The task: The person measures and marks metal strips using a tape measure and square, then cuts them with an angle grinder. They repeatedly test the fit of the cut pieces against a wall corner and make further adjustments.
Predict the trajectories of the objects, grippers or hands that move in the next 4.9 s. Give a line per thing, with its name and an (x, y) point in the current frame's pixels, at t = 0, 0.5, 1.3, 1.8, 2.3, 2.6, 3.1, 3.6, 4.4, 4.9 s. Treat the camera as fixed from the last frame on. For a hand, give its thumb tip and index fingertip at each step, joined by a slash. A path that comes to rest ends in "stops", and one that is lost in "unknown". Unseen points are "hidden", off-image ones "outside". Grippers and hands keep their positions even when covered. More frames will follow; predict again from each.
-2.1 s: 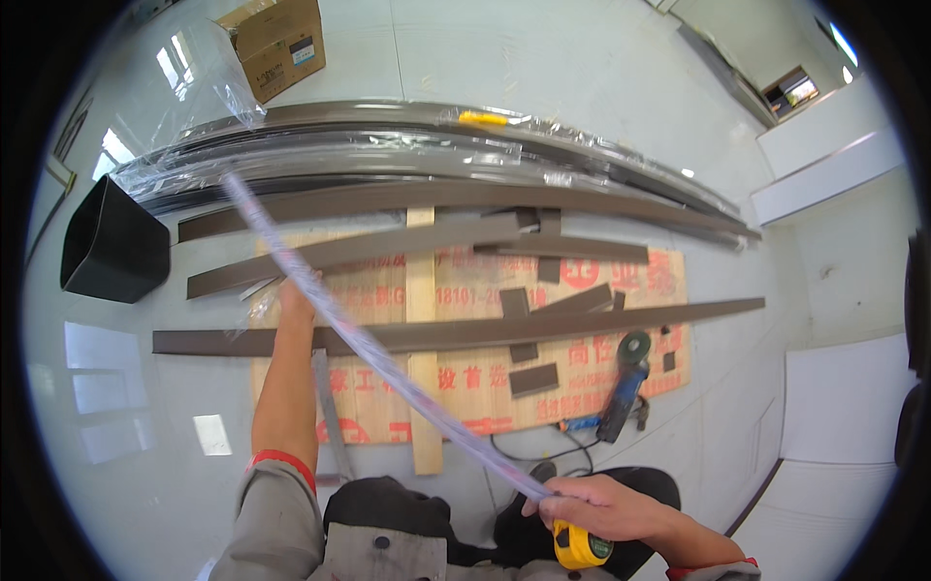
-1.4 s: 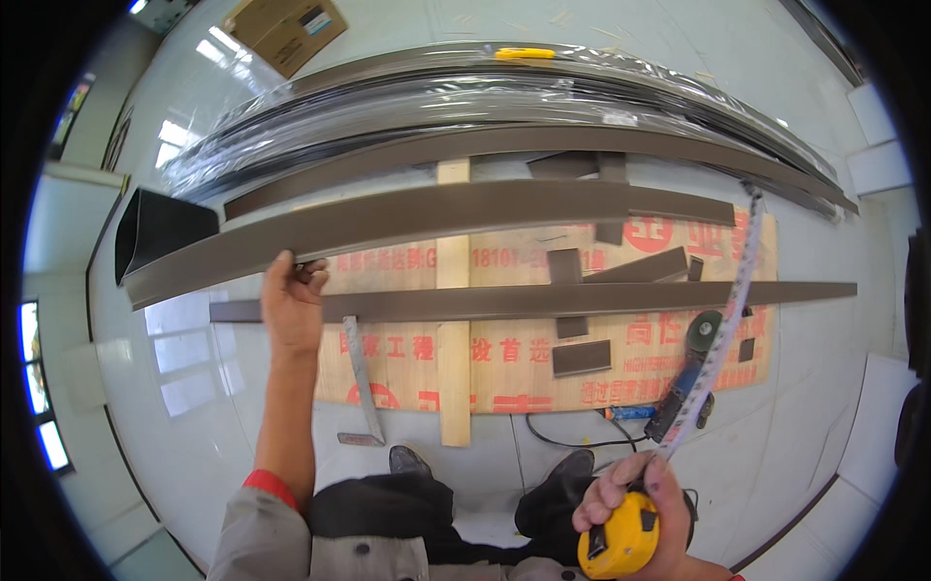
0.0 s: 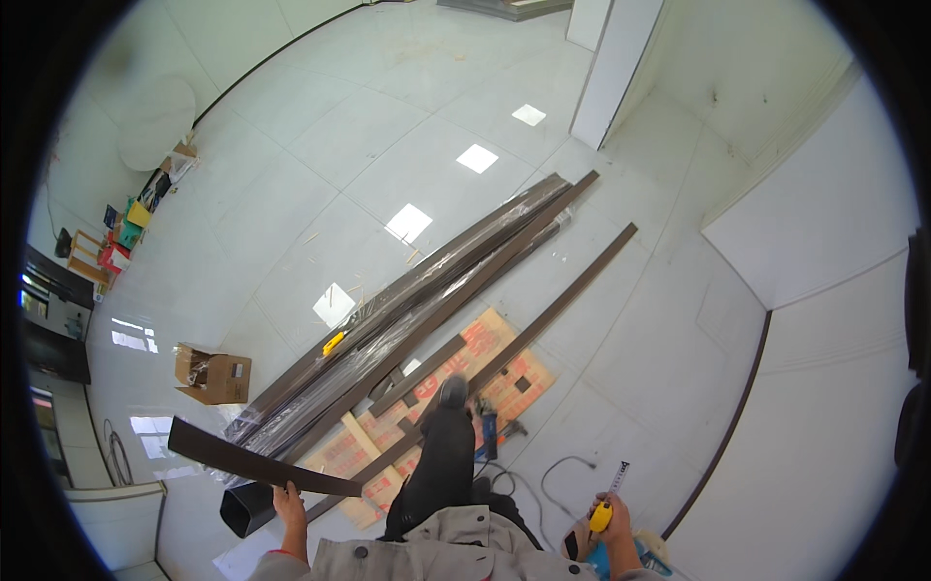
short brown metal strip: (274, 472) (350, 250) (430, 41) (458, 3) outside outside outside outside outside outside
yellow tape measure: (601, 516) (637, 353) (574, 71) outside outside outside (541, 2) outside outside outside
left hand: (288, 482)/(289, 481) (353, 265)/(347, 265) (422, 41)/(422, 49) (452, 1)/(453, 7) outside outside outside outside outside outside
right hand: (612, 494)/(601, 498) (640, 321)/(628, 330) (571, 60)/(567, 66) outside outside outside outside outside outside outside

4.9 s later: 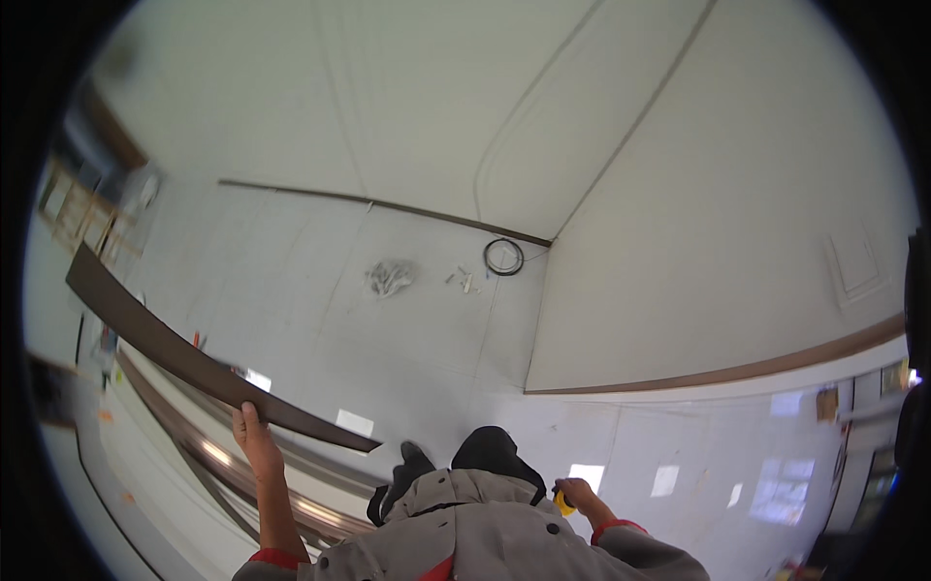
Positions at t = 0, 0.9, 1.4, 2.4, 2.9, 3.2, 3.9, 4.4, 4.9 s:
short brown metal strip: (223, 383) (486, 284) (508, 338) (522, 352) (526, 336) (533, 327) (534, 320) stops
yellow tape measure: (563, 501) (458, 457) (453, 440) (471, 428) stops
left hand: (249, 407)/(258, 397) (479, 285)/(483, 285) (502, 340)/(508, 342) (518, 334)/(520, 334) (526, 320)/(528, 322) (539, 308)/(540, 312) (539, 302)/(538, 305) (538, 287)/(537, 290) (538, 298)/(536, 299)
right hand: (557, 481)/(555, 490) (469, 451)/(460, 456) (456, 436)/(454, 442) (500, 432)/(502, 437) (505, 415)/(508, 417) (512, 403)/(514, 403) (517, 396)/(519, 397) (525, 384)/(525, 385) (525, 390)/(524, 392)

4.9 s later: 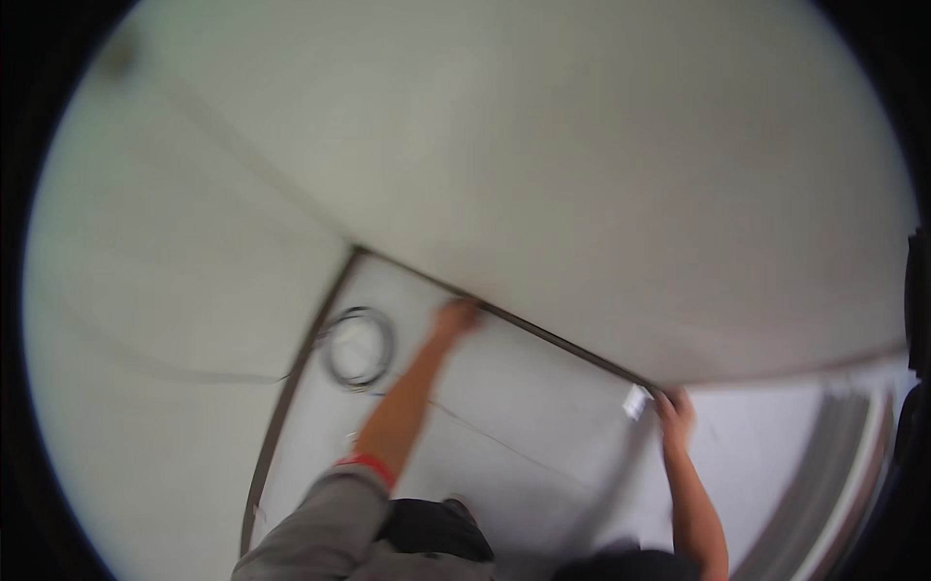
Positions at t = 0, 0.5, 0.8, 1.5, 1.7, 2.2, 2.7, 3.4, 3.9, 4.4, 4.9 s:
left hand: (470, 303)/(472, 305) (483, 302)/(473, 297) (477, 294)/(459, 288) (475, 296)/(454, 288) (477, 297)/(455, 288) (477, 297)/(456, 288) (463, 299)/(452, 293) (450, 305)/(428, 299) (461, 425)/(459, 400) outside/(619, 560) outside
right hand: (661, 396)/(661, 398) (676, 401)/(677, 409) (680, 402)/(682, 411) (696, 406)/(693, 405) (698, 406)/(694, 406) (700, 406)/(698, 406) (687, 404)/(686, 399) (638, 397)/(653, 391) (641, 391)/(650, 393) (653, 386)/(653, 388) (664, 386)/(657, 393)

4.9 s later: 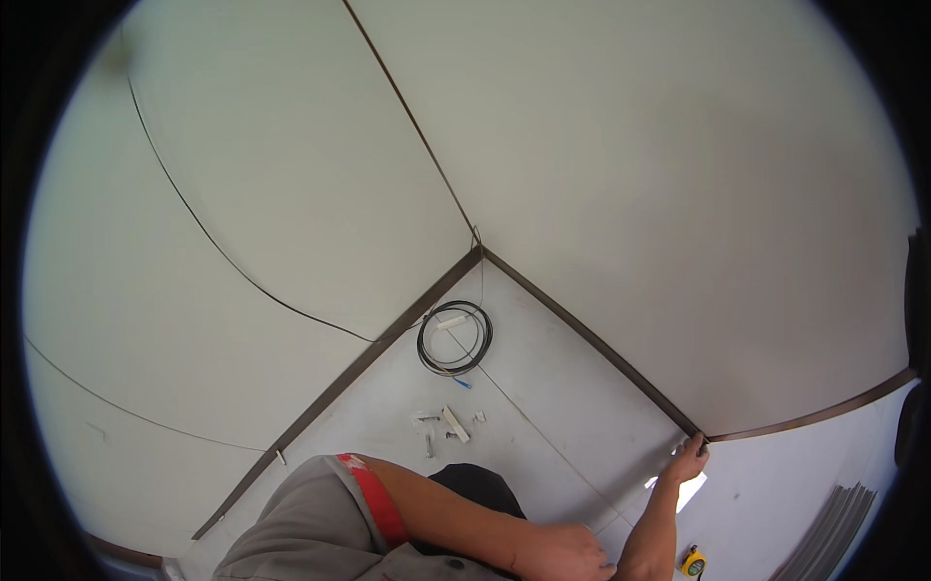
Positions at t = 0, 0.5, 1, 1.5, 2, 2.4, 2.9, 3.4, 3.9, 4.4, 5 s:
short brown metal strip: (596, 341) (597, 341) (603, 341) (586, 334) (582, 331) (581, 331) (578, 333) (575, 336) (582, 344) (592, 348) (596, 347)
left hand: outside/(591, 575) outside/(576, 571) (566, 334)/(547, 312) (525, 276)/(509, 272) (517, 275)/(499, 268) (518, 276)/(501, 269) (516, 277)/(497, 269) (498, 275)/(489, 271) (500, 433)/(499, 413) (484, 417)/(488, 392) (552, 565)/(592, 536)
right hand: (702, 434)/(695, 441) (707, 436)/(700, 442) (716, 443)/(714, 443) (720, 459)/(719, 460) (722, 464)/(716, 463) (729, 467)/(720, 467) (722, 465)/(720, 464) (700, 436)/(704, 442) (686, 423)/(695, 437) (680, 418)/(691, 436) (678, 427)/(691, 442)

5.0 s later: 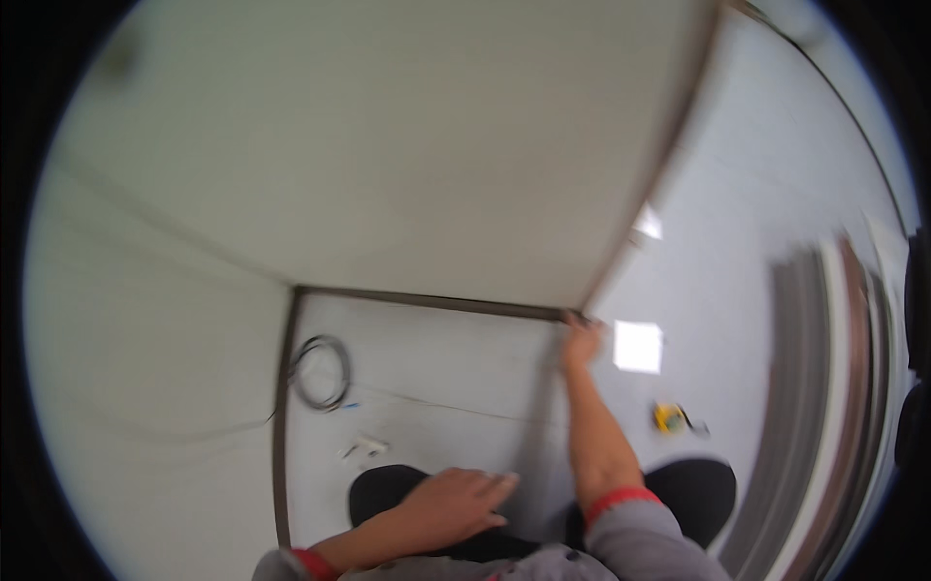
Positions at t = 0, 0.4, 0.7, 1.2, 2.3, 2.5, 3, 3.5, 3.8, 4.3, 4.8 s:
short brown metal strip: (436, 302) (434, 313) (438, 317) (520, 356) (510, 386) (527, 373) (510, 395) (482, 442) (482, 476) (511, 539) hidden
yellow tape measure: (668, 418) (668, 418) (668, 418) (668, 418) (668, 418) (668, 418) (608, 463) (579, 470) (588, 489) (607, 526) hidden
left hand: (498, 523)/(512, 479) (519, 528)/(528, 480) (522, 530)/(528, 492) (510, 524)/(517, 483) (460, 391)/(474, 358) (473, 374)/(470, 367) (468, 407)/(474, 393) (396, 455)/(416, 428) (418, 489)/(443, 465) (427, 553)/(448, 539) unknown
right hand: (560, 319)/(584, 323) (581, 342)/(594, 323) (586, 358)/(588, 347) (685, 419)/(688, 411) (670, 421)/(671, 415) (701, 398)/(713, 379) (599, 470)/(603, 449) (574, 481)/(572, 463) (570, 478)/(567, 462) (599, 532)/(622, 511) unknown

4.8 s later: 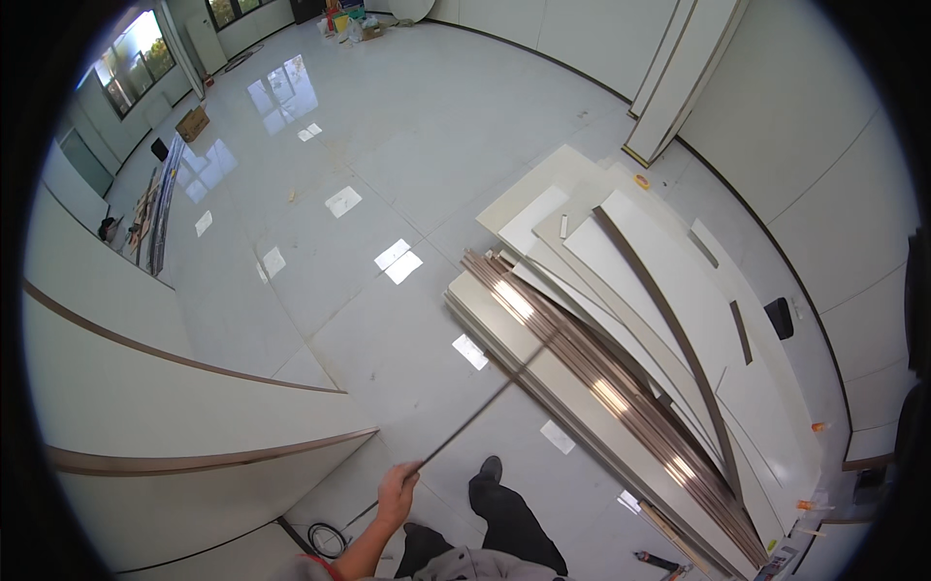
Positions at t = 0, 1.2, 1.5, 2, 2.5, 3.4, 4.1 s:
short brown metal strip: (436, 452) (253, 203) (248, 222) (266, 273) (249, 268) (198, 301) (197, 301)
yellow tape measure: hidden hidden hidden (306, 123) (234, 144) hidden (163, 181)
left hand: (416, 476)/(417, 465) (257, 207)/(259, 214) (258, 223)/(261, 232) (275, 264)/(277, 276) (250, 265)/(253, 270) (203, 289)/(207, 295) (193, 298)/(201, 302)
right hand: outside (456, 209)/(461, 209) (435, 128)/(434, 127) (321, 126)/(320, 128) (249, 149)/(247, 149) (189, 166)/(189, 170) (169, 187)/(173, 189)

